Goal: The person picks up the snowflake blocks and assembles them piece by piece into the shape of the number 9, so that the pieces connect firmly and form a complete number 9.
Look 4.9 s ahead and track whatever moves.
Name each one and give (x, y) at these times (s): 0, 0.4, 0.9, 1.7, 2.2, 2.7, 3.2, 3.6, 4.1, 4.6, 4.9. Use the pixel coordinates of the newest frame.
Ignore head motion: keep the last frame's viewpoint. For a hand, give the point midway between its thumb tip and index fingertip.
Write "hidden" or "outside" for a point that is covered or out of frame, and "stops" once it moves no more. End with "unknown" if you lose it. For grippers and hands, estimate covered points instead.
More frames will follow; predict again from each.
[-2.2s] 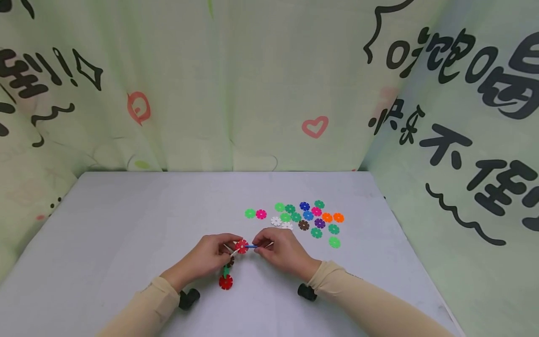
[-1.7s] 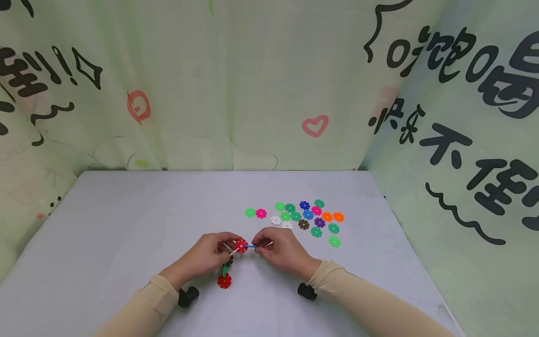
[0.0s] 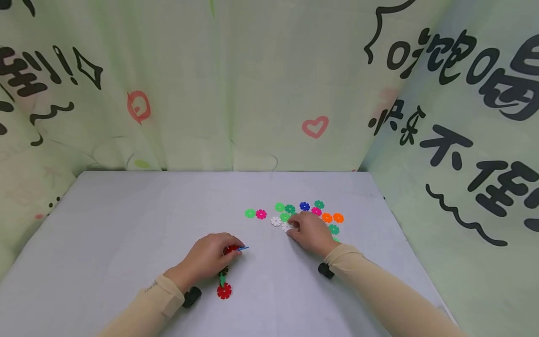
white snowflake block: (286, 227) (286, 227) (283, 244) (283, 244) (260, 246) (254, 246) (253, 250) (251, 249) (249, 246) stops
right hand: (295, 228) (296, 228) (296, 230) (291, 242) (271, 244) (266, 244) (263, 246) (263, 245) (283, 227) (282, 220) (284, 221)

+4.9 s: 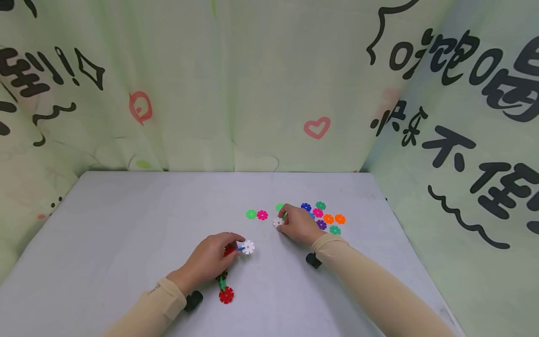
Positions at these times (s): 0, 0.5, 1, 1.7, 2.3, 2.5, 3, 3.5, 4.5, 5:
blue snowflake block: (241, 249) (239, 249) (239, 248) (236, 246) (238, 247) (238, 246) (232, 247) stops
white snowflake block: (248, 247) (246, 246) (246, 244) (244, 243) (247, 244) (246, 243) (240, 242) (238, 242) stops
white snowflake block: (278, 222) (275, 233) (258, 245) (256, 245) (256, 247) (254, 245) (250, 243) (247, 243) stops
pink snowflake block: (263, 215) (263, 215) (263, 215) (263, 215) (263, 215) (263, 215) (263, 215) (263, 215) (265, 229) (259, 245)
right hand: (285, 222) (280, 234) (265, 247) (266, 246) (264, 247) (262, 246) (270, 239) (271, 219) (273, 227) (269, 241)

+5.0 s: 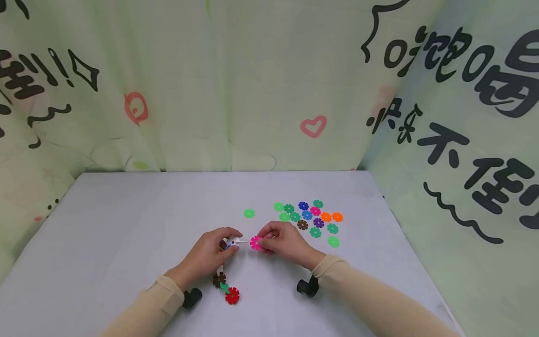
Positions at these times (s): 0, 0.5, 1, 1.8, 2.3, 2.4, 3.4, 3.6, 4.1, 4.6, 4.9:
white snowflake block: (242, 242) (240, 242) (242, 245) (238, 244) (233, 243) stops
pink snowflake block: (256, 243) (252, 244) (252, 246) (247, 245) (243, 243) (243, 243) (241, 242) stops
light green snowflake block: (249, 213) (249, 213) (249, 213) (249, 213) (249, 213) (249, 213) (250, 216) (251, 222) (253, 242) stops
right hand: (266, 239) (263, 240) (262, 242) (257, 240) (265, 227) (265, 223) (261, 215) (261, 219) (264, 242) (260, 242) (259, 244)

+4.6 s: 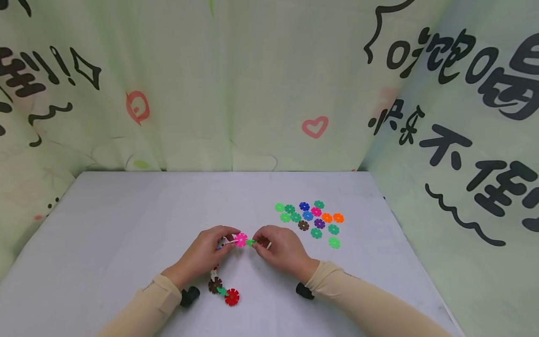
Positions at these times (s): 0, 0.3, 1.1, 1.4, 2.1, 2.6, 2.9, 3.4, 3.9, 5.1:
light green snowflake block: (251, 242) (250, 243) (247, 242) (246, 242) (244, 242) (245, 241) (245, 242) (246, 241) (244, 239) (240, 240)
teal snowflake block: (317, 233) (317, 233) (317, 233) (317, 233) (317, 233) (317, 233) (317, 233) (317, 233) (295, 237) (251, 243)
right hand: (262, 243) (260, 244) (257, 244) (258, 245) (274, 242) (321, 232) (323, 232) (322, 233) (302, 235) (260, 238)

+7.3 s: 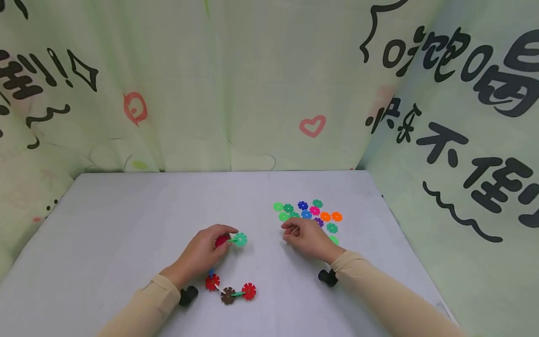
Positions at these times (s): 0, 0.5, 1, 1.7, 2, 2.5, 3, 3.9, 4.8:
brown snowflake block: (302, 224) (302, 224) (302, 225) (276, 237) (253, 243) (247, 243) (247, 241) (242, 239) (242, 241)
right hand: (290, 232) (308, 226) (309, 226) (285, 236) (264, 243) (257, 243) (256, 243) (300, 222) (301, 219)

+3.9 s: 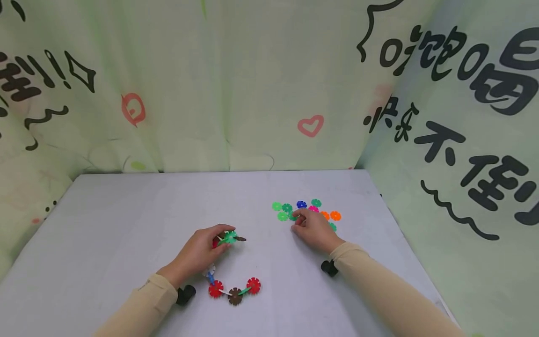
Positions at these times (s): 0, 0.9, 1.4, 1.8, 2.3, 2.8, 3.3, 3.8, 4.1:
teal snowflake block: (293, 216) (294, 218) (295, 219) (294, 219) (263, 239) (248, 241) (246, 240) stops
right hand: (299, 221) (300, 218) (301, 219) (301, 218) (272, 235) (258, 238) stops

